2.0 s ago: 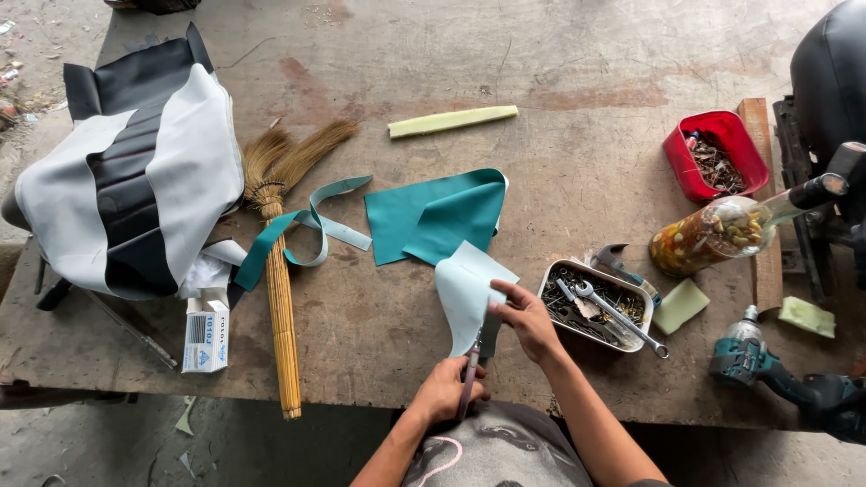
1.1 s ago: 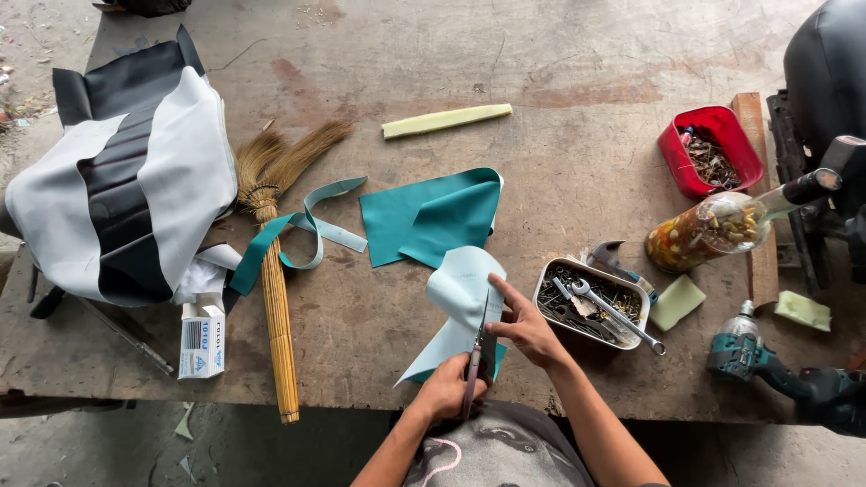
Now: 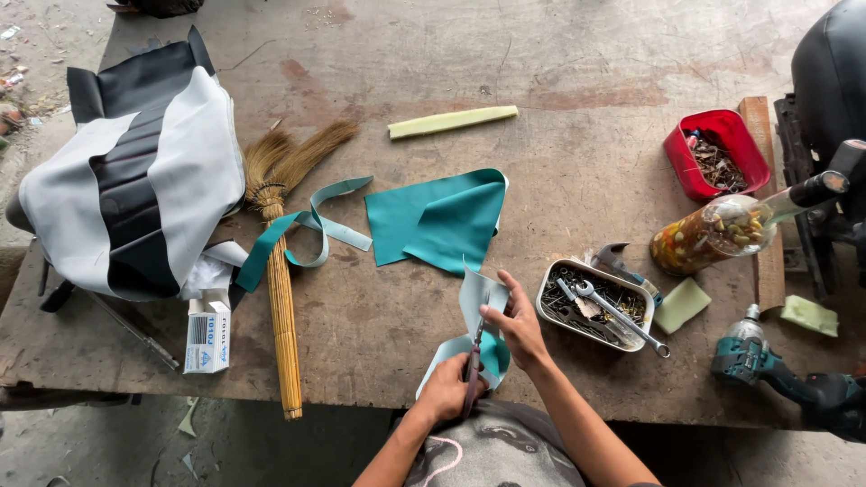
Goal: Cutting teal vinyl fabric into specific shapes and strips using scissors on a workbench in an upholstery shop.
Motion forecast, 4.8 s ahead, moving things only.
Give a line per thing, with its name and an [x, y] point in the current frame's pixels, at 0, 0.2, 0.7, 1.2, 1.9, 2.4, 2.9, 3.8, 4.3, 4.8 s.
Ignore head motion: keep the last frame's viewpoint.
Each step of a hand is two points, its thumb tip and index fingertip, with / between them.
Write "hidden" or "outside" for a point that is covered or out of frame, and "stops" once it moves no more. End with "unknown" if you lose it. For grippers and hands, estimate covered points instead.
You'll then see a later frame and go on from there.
scissors with dark handles: [475, 363] [480, 364] [476, 364] [481, 353] [378, 288] [423, 351] [473, 350] [474, 360] [472, 355] [477, 359]
small teal vinyl piece with pale backing: [478, 314] [483, 312] [467, 316] [505, 297] [488, 264] [503, 255] [483, 266] [476, 284] [464, 300] [459, 308]
teal vinyl strip: hidden hidden hidden hidden [424, 325] [336, 249] stops
left hand: [484, 383]/[480, 378] [486, 385]/[482, 379] [483, 384]/[484, 377] [485, 367]/[473, 369] [398, 287]/[382, 280] [443, 359]/[440, 344] [481, 379]/[482, 360] [482, 380]/[484, 371] [480, 378]/[485, 373] [486, 380]/[493, 372]
right hand: [483, 311]/[499, 273] [483, 305]/[506, 276] [469, 322]/[489, 285] [526, 263]/[529, 261] [527, 238]/[528, 234] [500, 274]/[492, 271] [491, 304]/[491, 261] [490, 300]/[488, 270] [482, 331]/[483, 267] [487, 317]/[490, 263]

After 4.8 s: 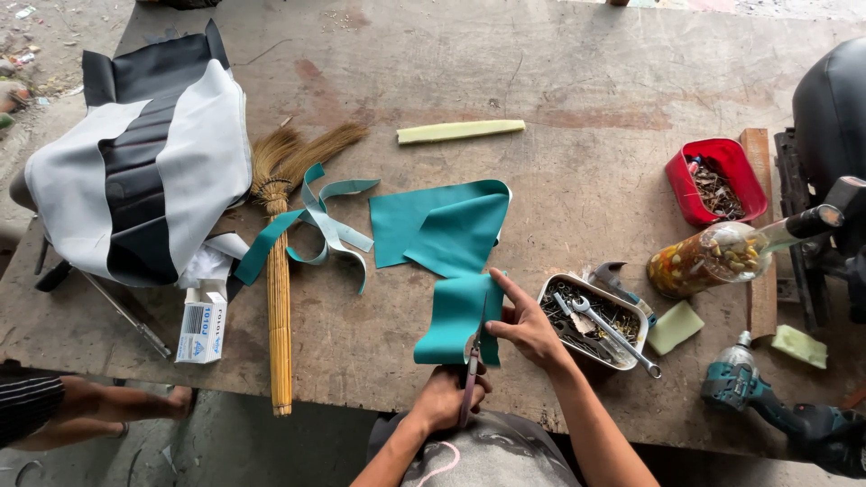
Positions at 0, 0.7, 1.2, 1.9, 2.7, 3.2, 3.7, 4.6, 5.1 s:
small teal vinyl piece with pale backing: [457, 315] [462, 310] [459, 310] [458, 301] [459, 306] [460, 315] [460, 311] [479, 276] [473, 288]
right hand: [485, 326]/[491, 272] [483, 326]/[486, 279] [484, 322]/[484, 278] [481, 325]/[479, 281] [481, 326]/[484, 273] [476, 336]/[484, 282] [476, 314]/[475, 294] [521, 238]/[512, 225] [484, 308]/[484, 276]

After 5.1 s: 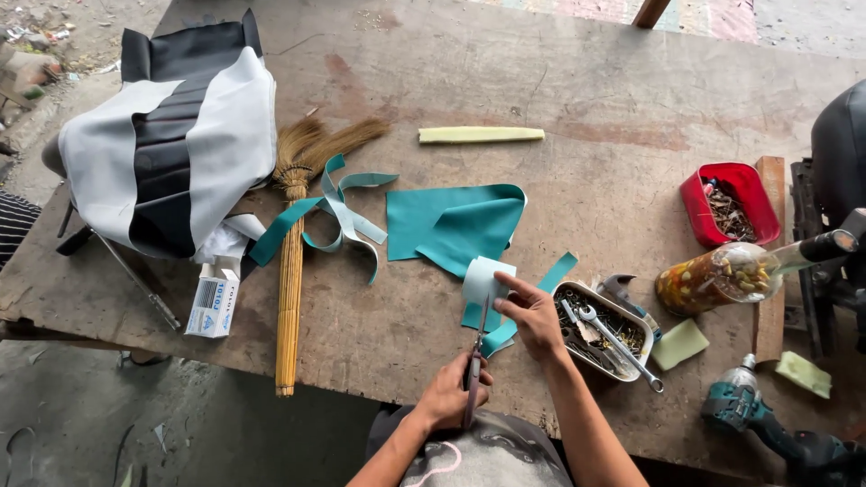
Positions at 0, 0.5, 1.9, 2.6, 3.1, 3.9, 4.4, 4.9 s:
small teal vinyl piece with pale backing: [484, 285] [489, 288] [470, 314] [470, 314] [469, 303] [468, 310] [475, 305] [475, 305]
right hand: [494, 305]/[497, 275] [498, 306]/[511, 267] [485, 331]/[488, 279] [482, 329]/[487, 281] [483, 328]/[487, 279] [484, 329]/[488, 279] [490, 326]/[494, 279] [493, 321]/[500, 274]

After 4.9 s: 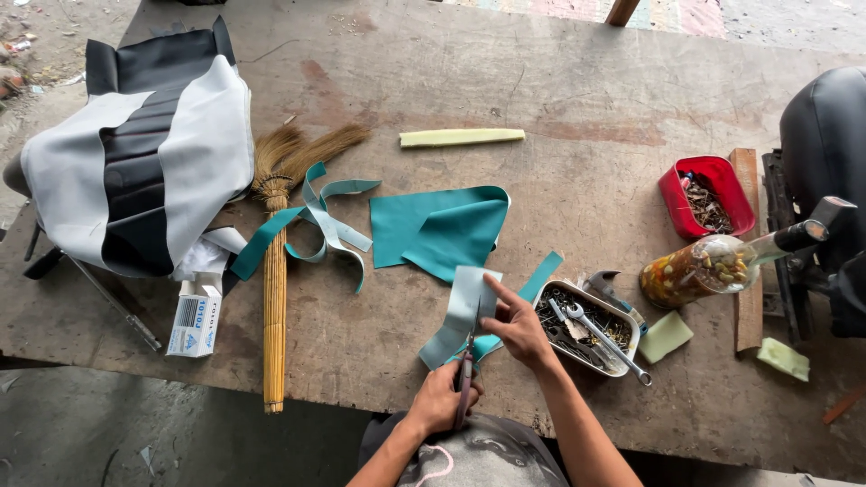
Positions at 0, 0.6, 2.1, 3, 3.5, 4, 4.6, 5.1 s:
small teal vinyl piece with pale backing: [463, 308] [449, 319] [507, 258] [488, 282] [481, 301] [472, 304] stops
left hand: [471, 393]/[476, 376] [469, 382]/[475, 375] [474, 394]/[477, 369] [475, 392]/[478, 384] [476, 390]/[474, 390] [479, 389]/[477, 380] [477, 389]/[480, 395] [477, 391]/[478, 390]
right hand: [481, 323]/[486, 276] [463, 348]/[472, 289] [492, 292]/[499, 257] [485, 314]/[486, 286] [486, 347]/[489, 284] [488, 324]/[485, 283] [480, 333]/[492, 277] [486, 315]/[490, 279]

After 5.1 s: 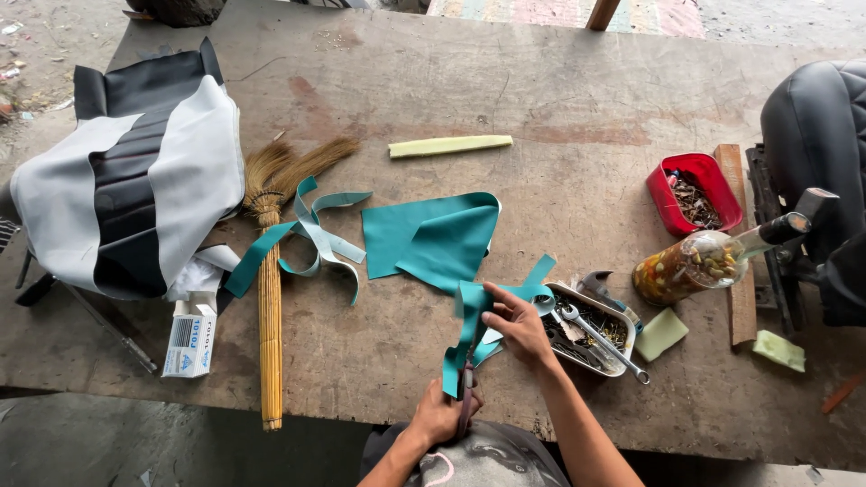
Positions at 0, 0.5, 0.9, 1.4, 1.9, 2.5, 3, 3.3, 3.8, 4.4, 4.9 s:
scissors with dark handles: [467, 379] [464, 372] [465, 373] [466, 374] [466, 370] [455, 365] [374, 368] [349, 379] [342, 379] [331, 383] [332, 385]
small teal vinyl piece with pale backing: [470, 314] [465, 318] [471, 313] [472, 310] [471, 312] [469, 339] [489, 313] [498, 300] [496, 291] [478, 304] [418, 308]
teal vinyl strip: [536, 276] [536, 276] [536, 276] [536, 276] [536, 276] [536, 276] [536, 276] [536, 276] [462, 270] [370, 253] [339, 306]
teal vinyl strip: [530, 294] [530, 294] [530, 294] [530, 294] [530, 294] [530, 294] [530, 294] [530, 294] [484, 293] [419, 266] [375, 292]
left hand: [475, 398]/[476, 397] [472, 395]/[473, 391] [474, 396]/[474, 382] [473, 398]/[474, 389] [474, 395]/[472, 387] [468, 393]/[463, 383] [395, 389]/[386, 389] [371, 390]/[360, 397] [361, 386]/[364, 394] [347, 384]/[353, 391] [347, 382]/[351, 391]
right hand: [481, 321]/[483, 285] [470, 342]/[471, 289] [476, 330]/[479, 282] [474, 330]/[478, 287] [479, 326]/[480, 290] [469, 354]/[467, 306] [511, 286]/[532, 256] [505, 302]/[530, 281] [507, 258]/[523, 252] [473, 265]/[508, 248] [406, 334]/[410, 292]

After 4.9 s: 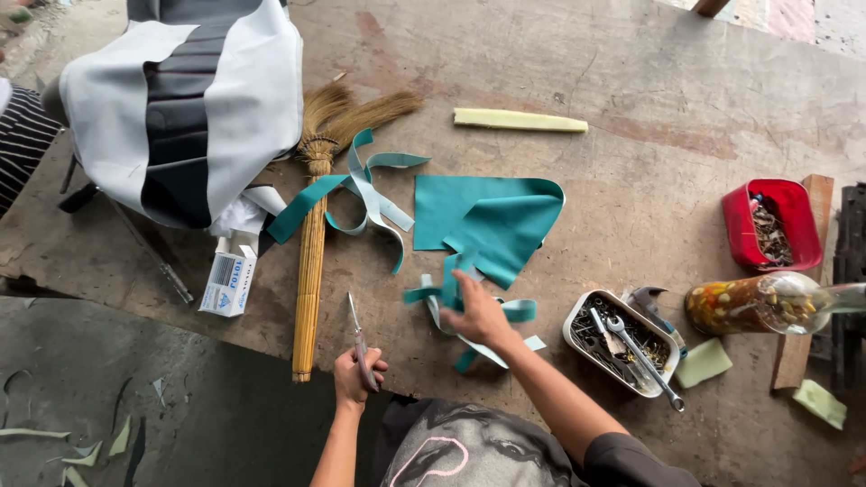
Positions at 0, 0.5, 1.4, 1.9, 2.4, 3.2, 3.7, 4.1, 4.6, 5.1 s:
scissors with dark handles: [361, 348] [362, 343] [359, 342] [362, 355] [387, 352] [465, 381] [493, 368] stops
small teal vinyl piece with pale backing: [457, 287] [436, 283] [385, 221] stops
large teal vinyl sheet: [491, 222] [491, 222] [506, 226] [491, 254] [493, 196] [506, 220] [509, 228] [506, 229] [502, 228] [498, 235]
teal vinyl strip: [480, 331] [385, 291] hidden hidden hidden hidden hidden hidden hidden hidden
teal vinyl strip: [507, 314] [413, 255] hidden hidden hidden hidden hidden hidden hidden hidden
teal vinyl strip: [453, 334] [422, 272] hidden hidden hidden hidden hidden hidden hidden hidden
left hand: [376, 348]/[379, 357] [378, 349]/[378, 362] [375, 348]/[380, 361] [385, 361]/[383, 360] [407, 365]/[407, 369] [464, 411]/[467, 392] [501, 395]/[500, 377] [497, 400]/[495, 382] [496, 402]/[494, 392] [496, 401]/[496, 391]
right hand: [444, 313]/[454, 271] [428, 281]/[431, 257] [519, 276]/[543, 253] [503, 369]/[484, 355] [525, 158]/[513, 133] [505, 313]/[517, 275] [510, 326]/[513, 288] [501, 335]/[502, 296] [503, 336]/[515, 286] [508, 322]/[511, 288]

